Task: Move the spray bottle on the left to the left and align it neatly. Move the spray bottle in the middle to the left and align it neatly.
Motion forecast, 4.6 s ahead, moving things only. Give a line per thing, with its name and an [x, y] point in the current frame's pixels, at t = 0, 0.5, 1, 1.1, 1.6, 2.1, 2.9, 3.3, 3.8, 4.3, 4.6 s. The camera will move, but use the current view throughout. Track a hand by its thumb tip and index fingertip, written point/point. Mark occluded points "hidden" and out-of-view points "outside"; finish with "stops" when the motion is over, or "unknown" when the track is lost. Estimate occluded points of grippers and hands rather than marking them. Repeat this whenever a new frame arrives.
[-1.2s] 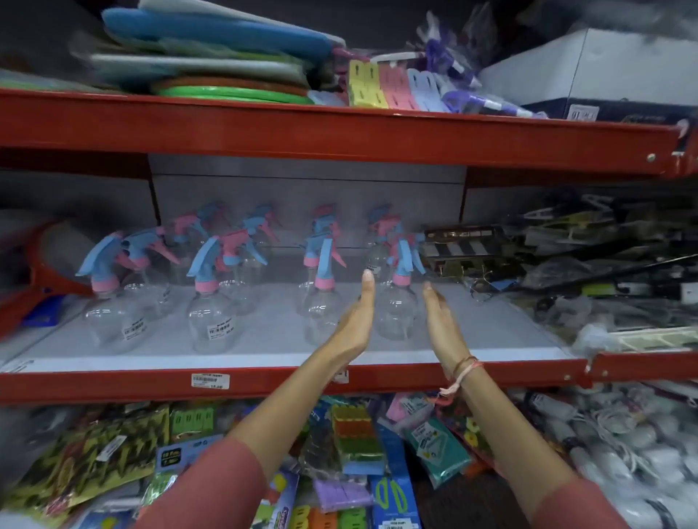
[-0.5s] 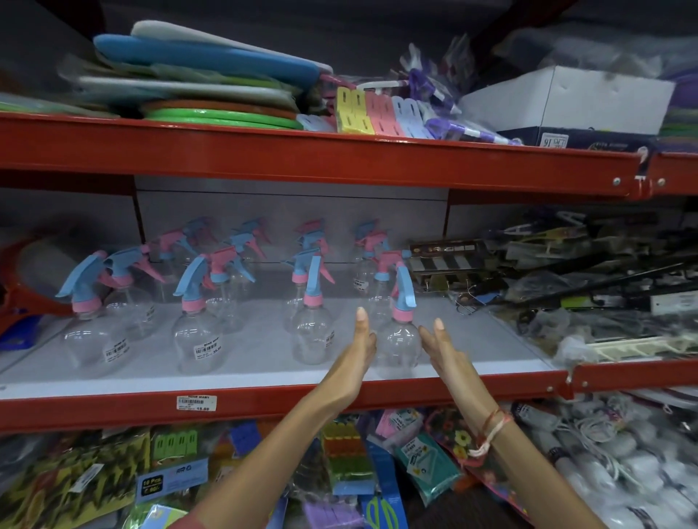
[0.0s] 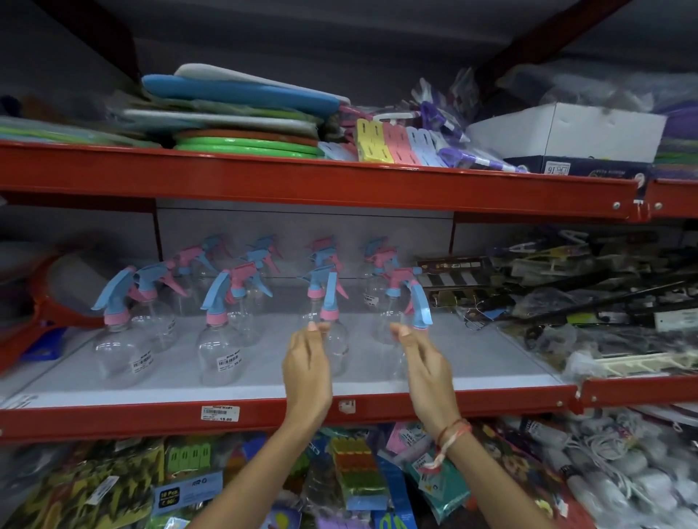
clear spray bottle with blue and pink trigger: [120, 335] [120, 335] [120, 335] [120, 335] [120, 335] [120, 335] [120, 335] [110, 346] [95, 348] stops
clear spray bottle with blue and pink trigger: [218, 334] [218, 334] [218, 334] [218, 334] [218, 334] [211, 345] stops
clear spray bottle with blue and pink trigger: [329, 326] [329, 333] [331, 344] stops
left hand: [311, 324]/[333, 325] [288, 312]/[300, 328] [279, 326]/[303, 342] [262, 327]/[294, 341] [158, 317]/[176, 320] [134, 331]/[186, 344] [28, 322]/[82, 330] [26, 332]/[77, 351] outside/[77, 350] outside/[45, 342] [117, 347]/[155, 353]
right hand: [404, 328]/[387, 323] [345, 321]/[342, 325] [355, 335]/[345, 334] [357, 332]/[340, 337] [237, 328]/[247, 325] [210, 343]/[221, 339] [108, 329]/[128, 327] [85, 344]/[120, 344] [70, 328]/[105, 333] [89, 345]/[103, 339] [235, 319]/[224, 325]

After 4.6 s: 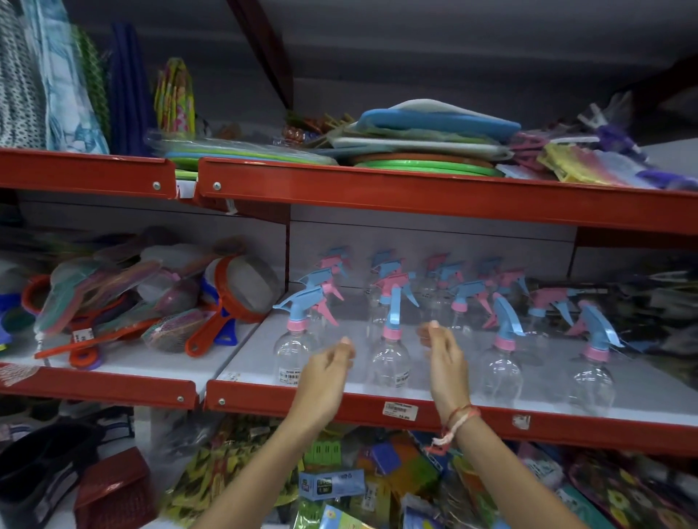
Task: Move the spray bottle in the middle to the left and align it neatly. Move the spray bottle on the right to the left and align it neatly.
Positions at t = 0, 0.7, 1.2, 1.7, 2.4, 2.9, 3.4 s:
left hand: [349, 338]/[362, 347] [368, 324]/[374, 337] [439, 352]/[464, 364] [503, 338]/[473, 353] [501, 351]/[509, 348] [610, 367]/[617, 402] [601, 349]/[573, 356]
right hand: [431, 324]/[414, 328] [418, 339]/[404, 338] [565, 356]/[534, 361] [537, 336]/[506, 346] [608, 361]/[565, 366] [632, 338]/[577, 348] [664, 362]/[611, 375]

